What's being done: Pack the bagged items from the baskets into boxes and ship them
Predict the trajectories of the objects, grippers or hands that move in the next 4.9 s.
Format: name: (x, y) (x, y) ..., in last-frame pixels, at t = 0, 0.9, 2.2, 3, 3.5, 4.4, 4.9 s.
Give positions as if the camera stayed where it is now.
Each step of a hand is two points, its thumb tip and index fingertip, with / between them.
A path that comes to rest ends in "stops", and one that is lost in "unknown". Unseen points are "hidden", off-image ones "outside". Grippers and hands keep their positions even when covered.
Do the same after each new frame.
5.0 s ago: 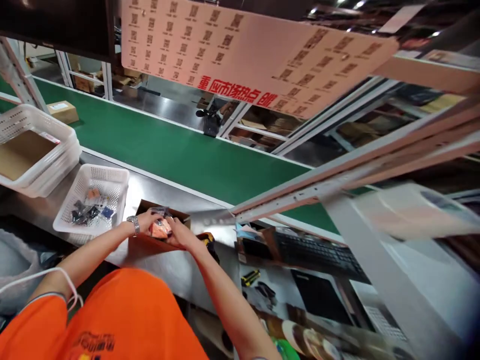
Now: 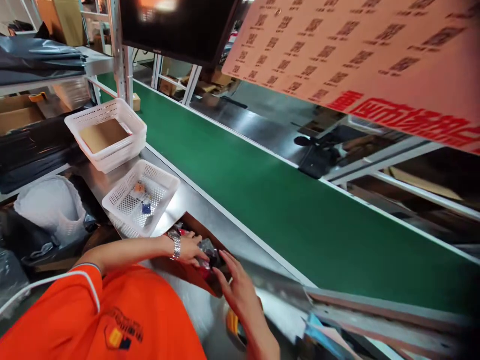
open-flap brown cardboard box: (201, 256) (192, 250) (190, 246) (192, 254) (188, 255) (193, 252) (193, 255)
bunch of bagged black parts: (206, 252) (187, 237) (187, 237) (187, 237) (187, 237) hidden hidden
bagged blue part: (146, 208) hidden hidden (198, 261) (198, 261) hidden hidden
small bagged orange part: (139, 188) (139, 188) (139, 188) (139, 188) (142, 188) (182, 230) (181, 237)
right hand: (215, 264)/(215, 249) (204, 265)/(196, 250) (209, 254)/(213, 249) (204, 260)/(205, 259) (204, 261)/(215, 278) (185, 251)/(183, 235) (178, 240)/(175, 231)

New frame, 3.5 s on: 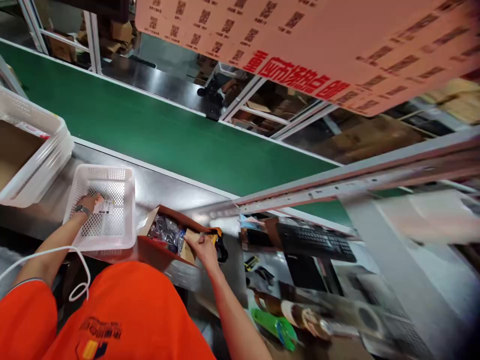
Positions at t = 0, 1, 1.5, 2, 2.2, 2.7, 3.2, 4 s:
small bagged orange part: (97, 200) (158, 223) (160, 228) (161, 234) (164, 231) (170, 224) hidden hidden
left hand: (97, 203)/(99, 200) (152, 229)/(152, 215) (162, 256)/(155, 225) (165, 250)/(157, 231) (166, 247)/(157, 233) (168, 237)/(153, 211) (169, 236)/(147, 204) (166, 253)/(175, 240)
right hand: (184, 236)/(196, 242) (170, 243)/(162, 230) (159, 234)/(152, 228) (172, 235)/(163, 230) (176, 239)/(166, 232) (184, 245)/(176, 232) (178, 254)/(182, 231) (172, 260)/(177, 230)

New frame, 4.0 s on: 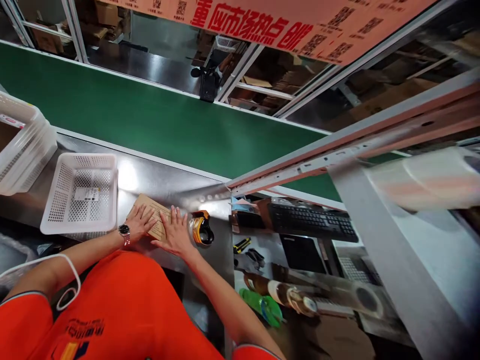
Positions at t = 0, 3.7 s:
left hand: (148, 234)/(157, 222) (143, 219)/(155, 198)

